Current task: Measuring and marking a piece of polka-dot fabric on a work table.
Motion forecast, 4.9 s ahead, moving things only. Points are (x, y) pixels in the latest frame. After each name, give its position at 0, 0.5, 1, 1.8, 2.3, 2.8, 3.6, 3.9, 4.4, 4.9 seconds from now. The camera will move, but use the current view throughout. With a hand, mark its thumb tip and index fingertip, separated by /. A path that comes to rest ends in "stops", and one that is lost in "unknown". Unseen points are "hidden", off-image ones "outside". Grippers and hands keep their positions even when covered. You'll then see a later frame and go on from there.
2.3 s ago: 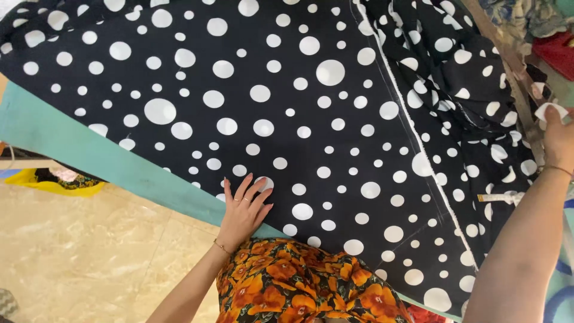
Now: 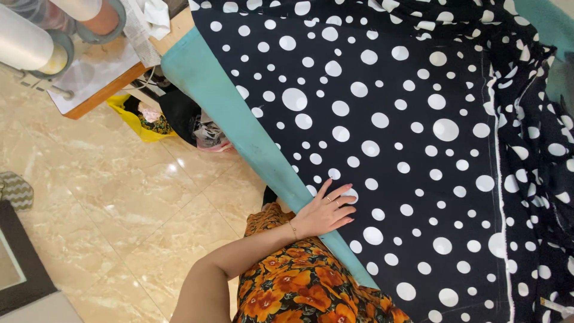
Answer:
white tailor's chalk: hidden hidden hidden (391, 213) (384, 222) (390, 218) (387, 220) (388, 218) (398, 210) (387, 184)
long clear ruler: hidden hidden hidden (378, 164) (429, 199) (482, 224) (504, 217) (509, 222) (406, 170) (366, 117)
left hand: (350, 222)/(350, 211) (347, 217)/(346, 207) (359, 215)/(364, 206) (386, 195)/(399, 208) (384, 211)/(388, 214) (388, 207)/(391, 211) (386, 210)/(390, 213) (387, 209)/(390, 211) (395, 204)/(403, 204) (381, 176)/(383, 178)

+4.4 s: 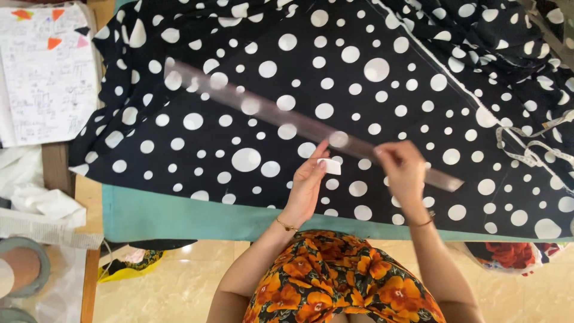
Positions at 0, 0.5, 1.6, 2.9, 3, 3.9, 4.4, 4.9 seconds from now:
white tailor's chalk: (330, 166) (300, 157) (329, 101) hidden hidden (332, 2) (319, 19) (309, 37)
long clear ruler: (314, 127) (235, 128) (241, 38) (221, 78) (221, 79) (226, 54) (219, 67) (198, 84)
left hand: (322, 165)/(330, 158) (292, 156)/(297, 153) (232, 50)/(235, 22) (238, 53)/(237, 19) (239, 54)/(237, 20) (231, 57)/(230, 23) (220, 79)/(218, 49) (205, 89)/(199, 57)
right hand: (379, 151)/(380, 148) (309, 166)/(306, 155) (332, 103)/(328, 105) unknown

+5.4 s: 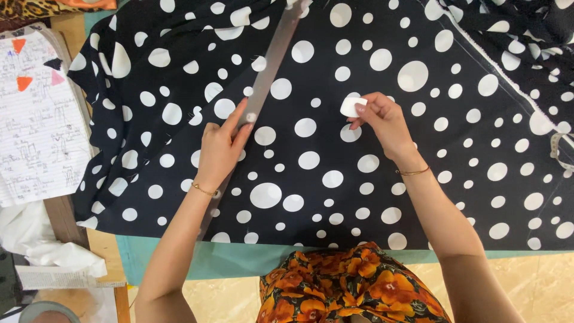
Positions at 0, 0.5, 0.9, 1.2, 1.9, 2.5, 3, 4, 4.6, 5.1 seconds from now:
white tailor's chalk: (352, 107) (339, 127) (305, 209) (306, 212) (354, 184) (509, 35) outside outside outside outside
long clear ruler: (247, 121) (247, 137) (240, 159) (268, 165) (258, 96) (515, 3) (539, 4) outside stops
white tape measure: (561, 151) (561, 151) (561, 151) (561, 151) (561, 151) (561, 151) (561, 151) (561, 151) outside outside
left hand: (250, 127)/(247, 101) (256, 128)/(253, 102) (242, 174)/(232, 149) (269, 181)/(269, 172) (282, 115)/(283, 110) (384, 164)/(383, 151) (381, 161)/(376, 149) (404, 168)/(406, 157) (399, 167)/(399, 158) (408, 172)/(406, 163)
right hand: (359, 104)/(354, 105) (343, 126)/(340, 128) (309, 203)/(307, 208) (308, 208)/(303, 210) (357, 185)/(359, 184) (519, 31)/(514, 39) outside outside outside outside

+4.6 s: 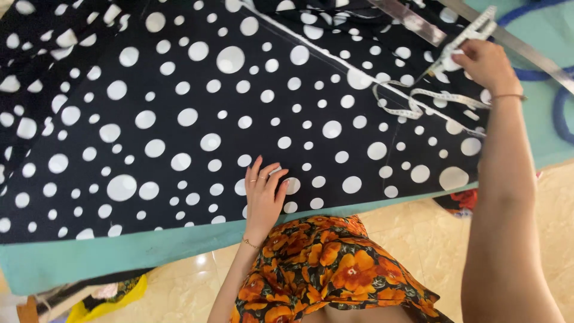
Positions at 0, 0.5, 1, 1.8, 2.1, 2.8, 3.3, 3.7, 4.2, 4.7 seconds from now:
white tailor's chalk: (453, 61) (469, 69) (437, 100) (370, 164) (357, 168) (375, 173) (384, 157) (383, 151) (390, 145) (395, 108)
white tape measure: (453, 97) (443, 112) (403, 141) (254, 249) (198, 238) (193, 132) (248, 99) (260, 107) (269, 105) (264, 113)
left hand: (286, 182)/(285, 173) (295, 185)/(293, 176) (306, 175)/(303, 160) (342, 162)/(343, 147) (274, 143)/(274, 136) (103, 71)/(99, 75) (97, 54)/(91, 52) (87, 60)/(85, 58) (81, 60)/(79, 61) (78, 59)/(75, 59)
right hand: (456, 57)/(463, 56) (470, 66)/(478, 65) unknown

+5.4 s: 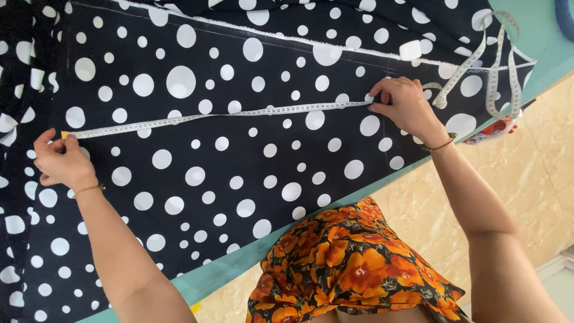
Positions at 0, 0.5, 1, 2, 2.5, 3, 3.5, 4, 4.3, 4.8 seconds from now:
white tape measure: (251, 112) (247, 114) (240, 115) (246, 117) (243, 115) (246, 111) (248, 112) (242, 104) stops
left hand: (72, 140)/(55, 132) (62, 140)/(61, 133) (60, 134)/(53, 122) (65, 144)/(63, 137) (63, 137)/(69, 130) (63, 131)/(61, 133) (68, 123)/(68, 115) (70, 113)/(69, 112) (72, 106)/(67, 112) (82, 118)/(62, 115)
right hand: (371, 109)/(375, 99) (377, 109)/(383, 104) (374, 108)/(377, 105) (384, 101)/(386, 100) (383, 102)/(385, 99) (383, 102)/(386, 98) (383, 99)/(391, 93) (386, 95)/(397, 93) stops

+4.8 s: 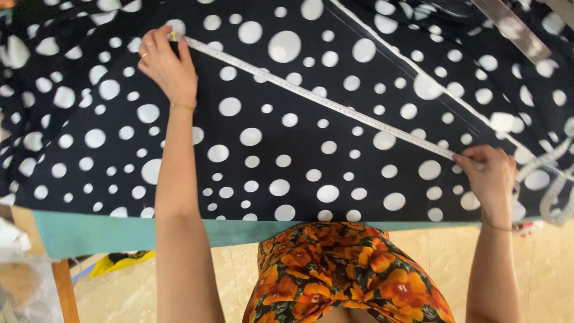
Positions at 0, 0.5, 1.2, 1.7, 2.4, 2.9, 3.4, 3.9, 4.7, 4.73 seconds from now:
white tailor's chalk: (502, 122) (502, 122) (502, 122) (505, 119) (503, 120) (505, 108) (327, 55) (181, 40) (191, 40) (191, 40)
white tape measure: (327, 102) (331, 103) (324, 107) (327, 106) (332, 110) (339, 101) (322, 98) (293, 94) (301, 96) (301, 96)
left hand: (183, 41)/(169, 30) (189, 61)/(183, 48) (195, 65)/(180, 45) (198, 64)/(184, 48) (207, 64)/(190, 47) (215, 55)/(184, 35) (232, 55)/(198, 39) (237, 61)/(204, 44) (244, 63)/(204, 44) (244, 62)/(204, 44)
right hand: (456, 157)/(466, 161) (454, 155)/(464, 154) (495, 109)/(497, 112) (520, 116)/(520, 116) (552, 111)/(555, 108) (500, 117)/(522, 114) (335, 48)/(337, 42) (184, 36)/(182, 34) (195, 29)/(194, 29) (195, 31)/(194, 30)

